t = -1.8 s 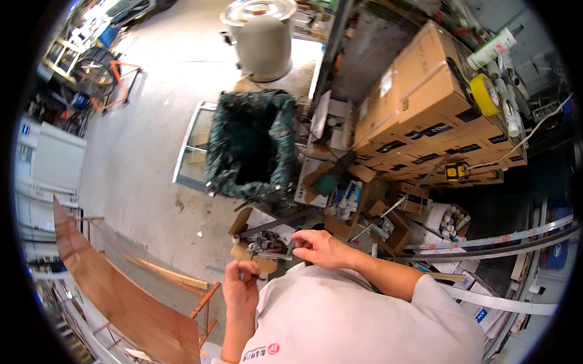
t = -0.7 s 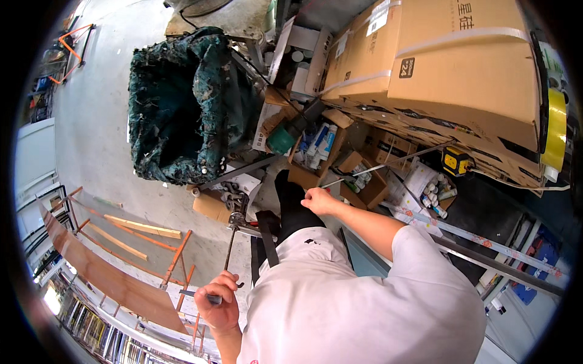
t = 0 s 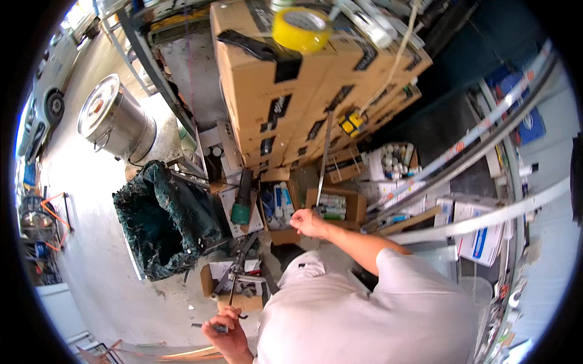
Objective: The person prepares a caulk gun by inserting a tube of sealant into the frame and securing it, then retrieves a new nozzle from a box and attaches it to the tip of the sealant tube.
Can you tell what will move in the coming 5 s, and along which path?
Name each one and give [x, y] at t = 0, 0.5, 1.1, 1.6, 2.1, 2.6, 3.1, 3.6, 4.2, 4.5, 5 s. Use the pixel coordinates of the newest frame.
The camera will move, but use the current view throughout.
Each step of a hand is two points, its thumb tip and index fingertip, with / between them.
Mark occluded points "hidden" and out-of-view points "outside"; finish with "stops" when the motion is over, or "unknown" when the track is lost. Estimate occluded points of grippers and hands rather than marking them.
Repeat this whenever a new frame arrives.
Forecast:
metal caulk gun: [237, 270] [264, 299] [286, 293] [284, 284] [268, 273] [274, 274] [305, 318] [281, 311] hidden hidden hidden
green and white sealant tube: [332, 217] [332, 217] [332, 217] [332, 217] [333, 219] [354, 208] [318, 309] [270, 326] [240, 335] outside outside
gray utility knife: [215, 328] [235, 340] [264, 340] [257, 331] [251, 323] [245, 316] [249, 316] [243, 314] [249, 357] outside outside
left hand: [203, 323]/[230, 330] [236, 331]/[240, 322] [260, 331]/[268, 339] [276, 296]/[280, 303] [268, 287]/[271, 293] [260, 315]/[261, 322] [265, 310]/[273, 306] [263, 321]/[265, 299] [222, 331]/[223, 321] outside outside
right hand: [290, 222]/[293, 225] [320, 271]/[324, 270] [329, 246]/[332, 247] [319, 223]/[319, 224] [313, 222]/[313, 223] [354, 212]/[359, 206] [340, 273]/[330, 269] [244, 290]/[243, 284] [273, 330]/[258, 321] [275, 357]/[265, 357] outside

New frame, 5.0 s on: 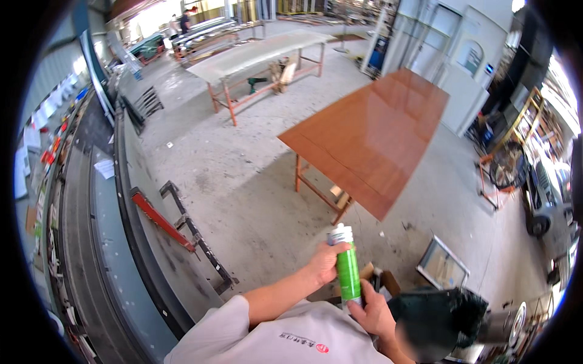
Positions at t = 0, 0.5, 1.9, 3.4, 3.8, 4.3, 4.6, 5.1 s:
green and white sealant tube: [347, 269] [248, 202] [163, 99] [151, 61] [152, 58] [153, 55] [152, 57] [157, 51]
gray utility knife: [325, 274] [229, 198] [155, 95] hidden hidden hidden hidden hidden
left hand: [350, 247]/[350, 241] [247, 196]/[243, 190] [162, 93]/[161, 92] [147, 58]/[148, 58] [148, 56]/[150, 56] [152, 51]/[151, 52] [150, 52]/[150, 54] [155, 48]/[156, 48]
right hand: [350, 303]/[359, 284] [249, 213]/[253, 186] [162, 98]/[163, 92] [156, 58]/[154, 54] [157, 56]/[156, 55] [158, 53]/[157, 54] [157, 48]/[157, 49] [164, 49]/[164, 50]

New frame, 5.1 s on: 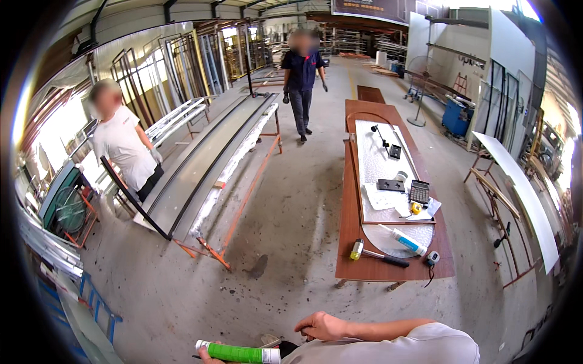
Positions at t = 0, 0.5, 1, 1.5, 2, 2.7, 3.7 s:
metal caulk gun: [271, 343] [199, 310] [221, 310] [222, 305] [216, 305] [221, 308] [226, 315]
green and white sealant tube: [238, 353] [193, 320] [190, 309] [198, 312] [199, 312] [200, 315] [209, 321]
left hand: [200, 345]/[207, 346] [167, 311]/[173, 313] [163, 295]/[171, 297] [187, 308]/[177, 299] [170, 297]/[179, 296] [173, 299]/[182, 301] [181, 306]/[188, 309]
right hand: [305, 334]/[298, 333] [252, 313]/[247, 312] [251, 296]/[247, 295] [249, 289]/[245, 288] [248, 291]/[246, 289] [249, 297]/[244, 293] [258, 302]/[255, 300]

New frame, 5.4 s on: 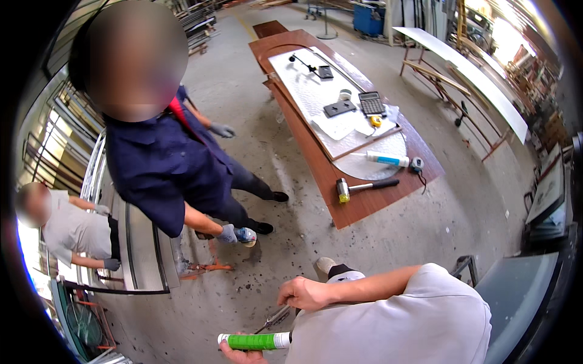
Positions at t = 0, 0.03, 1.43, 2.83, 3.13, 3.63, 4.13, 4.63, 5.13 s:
metal caulk gun: [275, 318] [275, 319] [272, 322] [237, 358] outside [165, 363] [124, 338] [110, 318] [100, 302]
green and white sealant tube: [254, 341] [254, 341] [262, 342] outside outside outside [125, 344] [101, 328] [102, 317]
gray utility knife: hidden hidden [233, 359] outside outside [145, 355] [119, 341] [97, 322] [100, 308]
left hand: [237, 343]/[230, 335] [236, 343]/[230, 335] [229, 350]/[236, 345] outside outside outside [120, 340]/[121, 335] [99, 324]/[99, 320] [101, 314]/[104, 311]
right hand: [290, 301]/[281, 303] [290, 301]/[281, 303] [276, 294]/[280, 295] [160, 325]/[162, 325] [148, 356]/[131, 342] [65, 305]/[57, 281] [103, 317]/[105, 318] [97, 315]/[99, 314] [96, 307]/[96, 306]

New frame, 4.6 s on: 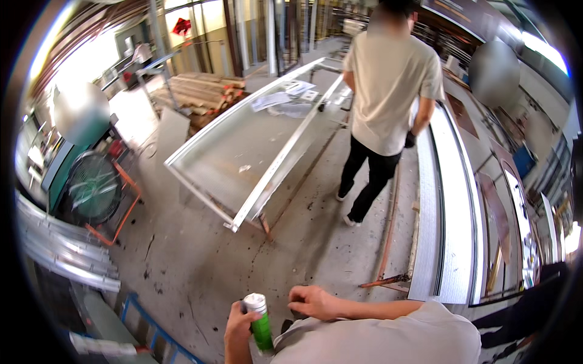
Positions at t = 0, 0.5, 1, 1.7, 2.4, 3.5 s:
metal caulk gun: [310, 316] [268, 265] hidden hidden [492, 353] hidden
green and white sealant tube: [260, 326] [250, 292] [294, 321] outside [483, 363] [527, 328]
gray utility knife: [244, 308] [257, 274] [322, 321] outside outside [530, 325]
left hand: [259, 317]/[260, 306] [257, 289]/[267, 285] [309, 333]/[313, 331] outside outside [528, 331]/[527, 332]
right hand: [291, 306]/[295, 305] [309, 293]/[309, 288] outside outside outside unknown

